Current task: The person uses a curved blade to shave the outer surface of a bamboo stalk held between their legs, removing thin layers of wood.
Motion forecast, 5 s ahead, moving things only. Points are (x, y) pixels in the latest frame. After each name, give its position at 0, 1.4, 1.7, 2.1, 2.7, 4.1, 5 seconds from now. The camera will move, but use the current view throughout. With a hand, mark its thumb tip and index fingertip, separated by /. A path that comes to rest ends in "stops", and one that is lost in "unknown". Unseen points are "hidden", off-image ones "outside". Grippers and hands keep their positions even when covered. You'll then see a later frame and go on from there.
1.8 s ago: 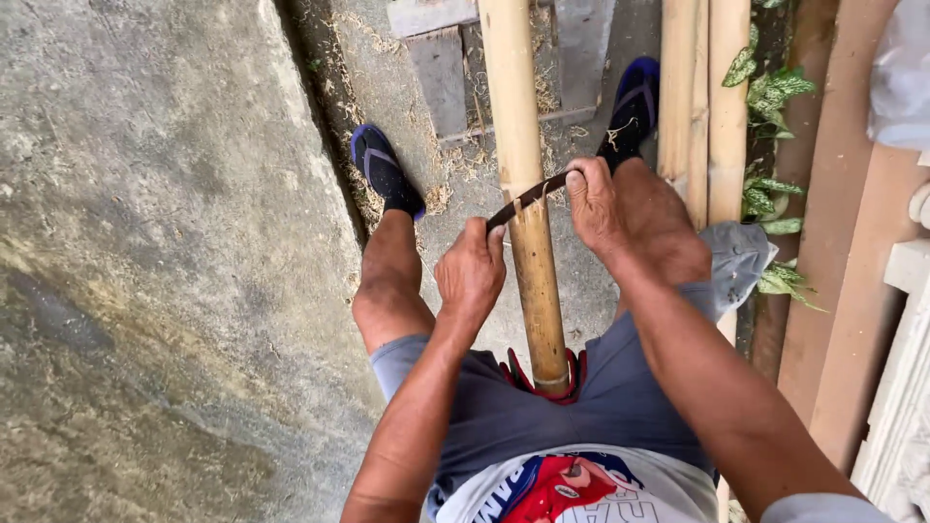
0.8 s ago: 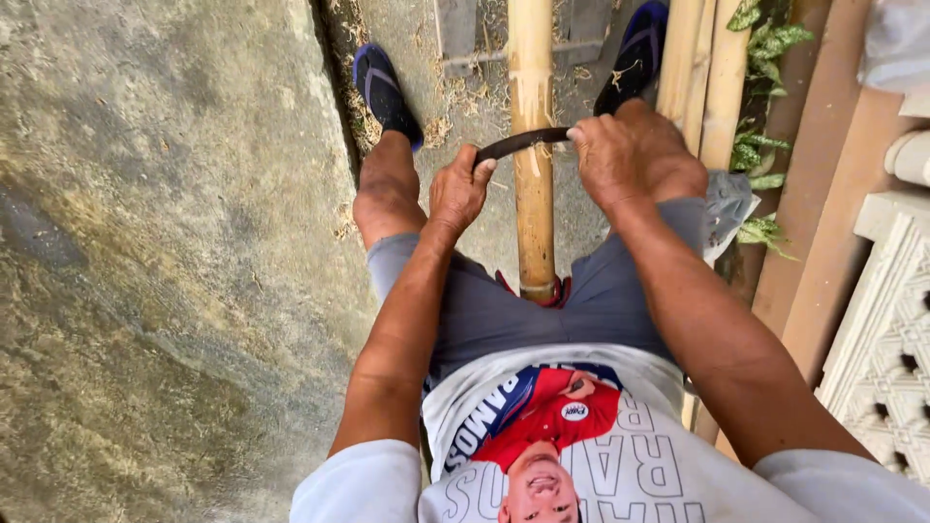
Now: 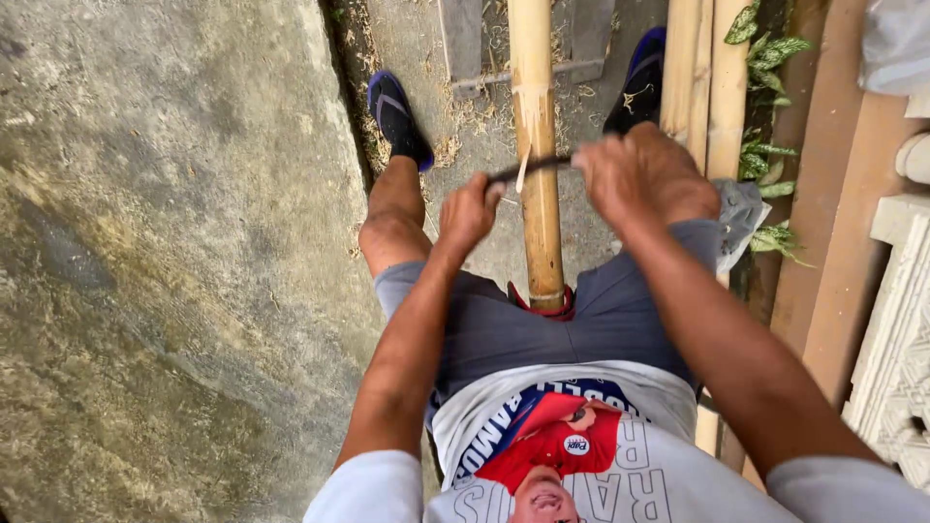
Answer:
curved dark metal blade: (532, 166) (534, 239) (516, 125) (527, 176) (508, 96) (521, 211) (514, 155)
left hand: (501, 188)/(488, 186) (513, 251)/(496, 252) (488, 147)/(474, 152) (504, 191)/(489, 196) (481, 123)/(468, 125) (496, 221)/(484, 224) (485, 174)/(475, 168)
right hand: (580, 159)/(580, 154) (581, 234)/(579, 234) (562, 118)/(557, 106) (572, 172)/(571, 157) (560, 90)/(559, 83) (563, 217)/(570, 209) (567, 149)/(563, 142)

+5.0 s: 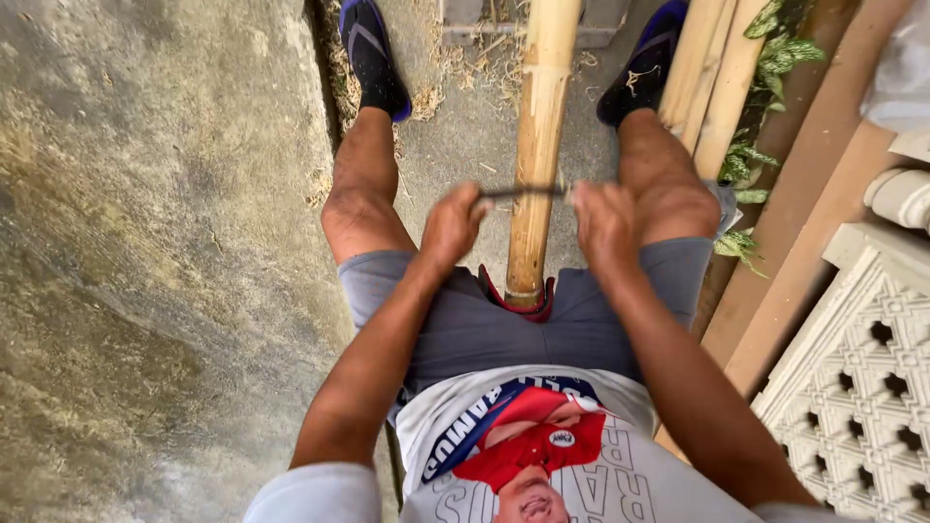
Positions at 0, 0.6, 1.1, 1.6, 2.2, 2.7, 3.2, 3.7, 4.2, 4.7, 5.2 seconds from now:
curved dark metal blade: (523, 192) (532, 179) (544, 90) (536, 247) (529, 232) (539, 143) (539, 142) (533, 156) (532, 272) (528, 206) (541, 150)
left hand: (489, 206)/(478, 197) (499, 196)/(483, 194) (507, 121)/(488, 124) (505, 257)/(491, 255) (500, 247)/(483, 246) (504, 173)/(485, 177) (503, 176)/(483, 181) (502, 173)/(487, 174) (501, 283)/(486, 279) (495, 223)/(481, 222) (503, 171)/(488, 165)
right hand: (580, 198)/(577, 189) (587, 188)/(590, 182) (591, 102)/(596, 86) (584, 242)/(585, 234) (573, 230)/(574, 221) (582, 149)/(585, 138) (590, 156)/(587, 151) (586, 151)/(585, 139) (579, 269)/(577, 260) (592, 210)/(588, 209) (608, 156)/(600, 156)

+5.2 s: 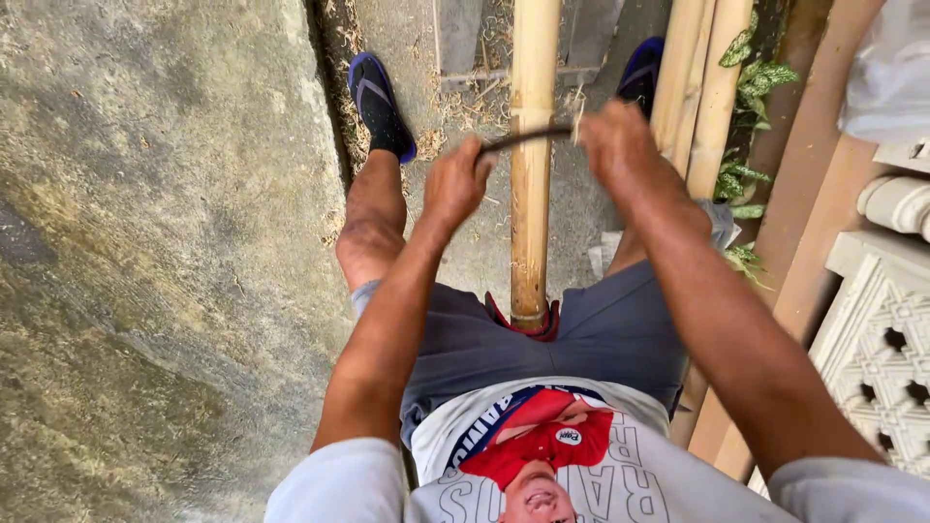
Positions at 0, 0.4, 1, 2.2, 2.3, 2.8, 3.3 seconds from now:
curved dark metal blade: (527, 135) (531, 214) (522, 256) (526, 136) (532, 112) (530, 130) (530, 253)
left hand: (493, 158)/(479, 154) (492, 222)/(481, 220) (495, 256)/(484, 250) (496, 157)/(483, 158) (496, 140)/(483, 140) (496, 148)/(484, 157) (501, 245)/(487, 239)
right hand: (591, 136)/(584, 137) (587, 212)/(590, 228) (576, 266)/(573, 259) (587, 149)/(587, 152) (588, 132)/(593, 129) (582, 148)/(583, 144) (578, 248)/(583, 238)

